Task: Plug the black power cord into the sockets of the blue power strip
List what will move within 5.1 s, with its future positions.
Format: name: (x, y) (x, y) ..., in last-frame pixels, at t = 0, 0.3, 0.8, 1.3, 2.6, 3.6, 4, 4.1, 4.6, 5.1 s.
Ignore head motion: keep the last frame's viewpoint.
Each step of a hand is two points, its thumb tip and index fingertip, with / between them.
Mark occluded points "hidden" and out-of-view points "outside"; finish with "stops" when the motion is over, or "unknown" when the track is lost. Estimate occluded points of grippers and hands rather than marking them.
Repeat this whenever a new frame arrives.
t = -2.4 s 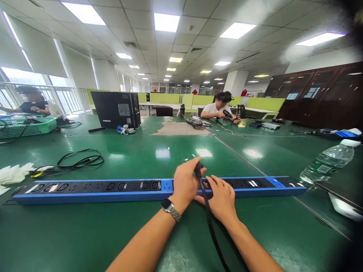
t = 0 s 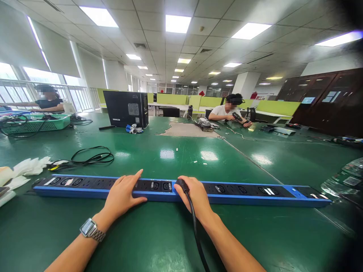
black power cord with plug: (183, 185) (179, 188) (174, 179) (133, 186) (219, 186) (217, 189) (129, 175) (131, 181) (140, 184) (142, 185)
left hand: (144, 195)/(143, 170) (155, 195)/(154, 172) (177, 177)/(177, 168) (143, 185)/(143, 176) (148, 194)/(143, 166) (214, 184)/(219, 176) (138, 176)/(136, 168) (138, 183)/(137, 174) (145, 185)/(148, 178) (143, 195)/(140, 167)
right hand: (177, 184)/(176, 182) (173, 190)/(174, 181) (190, 196)/(194, 180) (189, 197)/(192, 182) (214, 184)/(211, 179) (216, 201)/(216, 184) (216, 200)/(215, 183) (215, 200)/(214, 183) (211, 196)/(211, 182) (141, 191)/(141, 181)

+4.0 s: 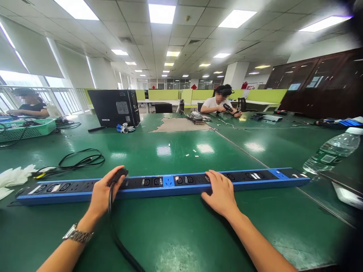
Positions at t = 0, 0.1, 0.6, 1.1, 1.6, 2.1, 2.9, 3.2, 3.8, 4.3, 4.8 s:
black power cord with plug: (119, 175) (122, 181) (130, 183) (133, 184) (178, 176) (173, 180) (163, 172) (127, 182) (132, 185) (137, 180) (208, 178)
left hand: (126, 175)/(125, 168) (127, 182)/(128, 173) (135, 184)/(138, 176) (135, 193)/(130, 166) (138, 193)/(131, 167) (138, 192)/(132, 168) (166, 173)/(166, 163) (133, 179)/(134, 169) (137, 186)/(140, 175) (134, 188)/(129, 165) (140, 191)/(131, 167)
right hand: (206, 190)/(205, 174) (206, 190)/(205, 174) (202, 187)/(202, 174) (132, 190)/(132, 180) (172, 173)/(172, 167) (168, 180)/(167, 176) (179, 189)/(183, 174) (178, 190)/(183, 175) (174, 191)/(179, 175) (133, 177)/(136, 173) (201, 178)/(200, 172)

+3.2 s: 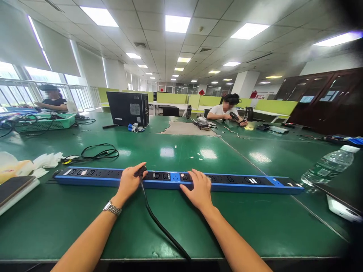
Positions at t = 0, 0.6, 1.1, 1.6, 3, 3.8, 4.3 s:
black power cord with plug: (141, 172) (145, 176) (150, 172) (209, 176) (190, 159) (175, 178) (210, 168)
left hand: (147, 170)/(147, 163) (149, 177)/(152, 169) (146, 179)/(143, 159) (151, 181)/(145, 161) (193, 160)/(191, 152) (172, 185)/(171, 166) (169, 186)/(169, 172)
right hand: (183, 184)/(188, 173) (180, 185)/(185, 172) (148, 168)/(149, 166) (204, 176)/(203, 172) (204, 188)/(209, 174) (199, 184)/(203, 172) (204, 168)/(208, 163)

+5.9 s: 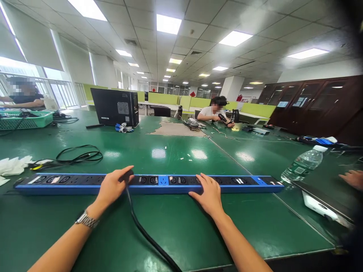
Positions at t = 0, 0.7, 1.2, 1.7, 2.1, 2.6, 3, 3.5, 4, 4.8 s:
black power cord with plug: (126, 177) (130, 182) (131, 177) (199, 178) (196, 179) (194, 180) (196, 171) (162, 177) (164, 180) (201, 178)
left hand: (133, 175)/(134, 166) (134, 182)/(137, 169) (128, 186)/(127, 164) (134, 188)/(128, 164) (135, 182)/(131, 166) (190, 186)/(193, 172) (190, 170)/(198, 163) (160, 179)/(166, 172) (159, 183)/(168, 172) (169, 188)/(166, 173)

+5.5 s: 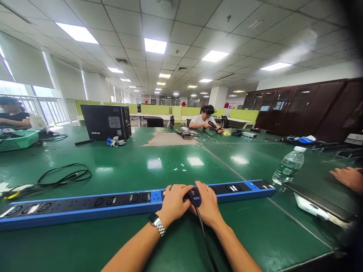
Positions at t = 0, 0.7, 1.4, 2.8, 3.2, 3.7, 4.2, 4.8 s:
black power cord with plug: (191, 196) (115, 201) (137, 177) (109, 195) (122, 199) (120, 199) (191, 188) (189, 192)
left hand: (188, 199)/(194, 188) (124, 199)/(128, 190) (120, 207)/(115, 181) (119, 191)/(117, 186) (126, 199)/(129, 193) (116, 208)/(118, 182) (123, 208)/(120, 183) (167, 201)/(169, 184)
right hand: (190, 200)/(194, 182) (188, 204)/(192, 186) (130, 177)/(133, 168) (165, 206)/(172, 188) (164, 205)/(168, 188) (116, 199)/(116, 191) (186, 189)/(186, 184) (188, 202)/(196, 181)

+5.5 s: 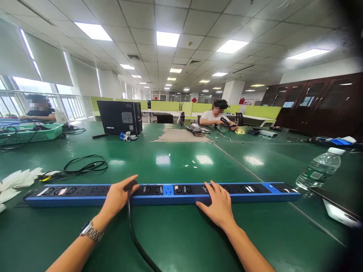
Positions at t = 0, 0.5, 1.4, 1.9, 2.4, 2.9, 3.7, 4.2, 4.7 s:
black power cord with plug: (129, 187) (133, 192) (146, 175) (170, 189) (168, 190) (129, 194) (137, 190) (186, 173) (204, 189)
left hand: (138, 184)/(137, 175) (139, 190)/(143, 183) (136, 200)/(136, 179) (139, 199)/(136, 180) (169, 186)/(173, 181) (136, 191)/(138, 182) (132, 199)/(133, 175) (137, 200)/(134, 176) (137, 200)/(135, 178)
right hand: (200, 201)/(205, 184) (182, 193)/(186, 180) (147, 179)/(145, 169) (173, 192)/(167, 185) (181, 201)/(183, 184) (176, 198)/(175, 186) (135, 192)/(133, 189) (183, 177)/(183, 169) (202, 189)/(199, 182)

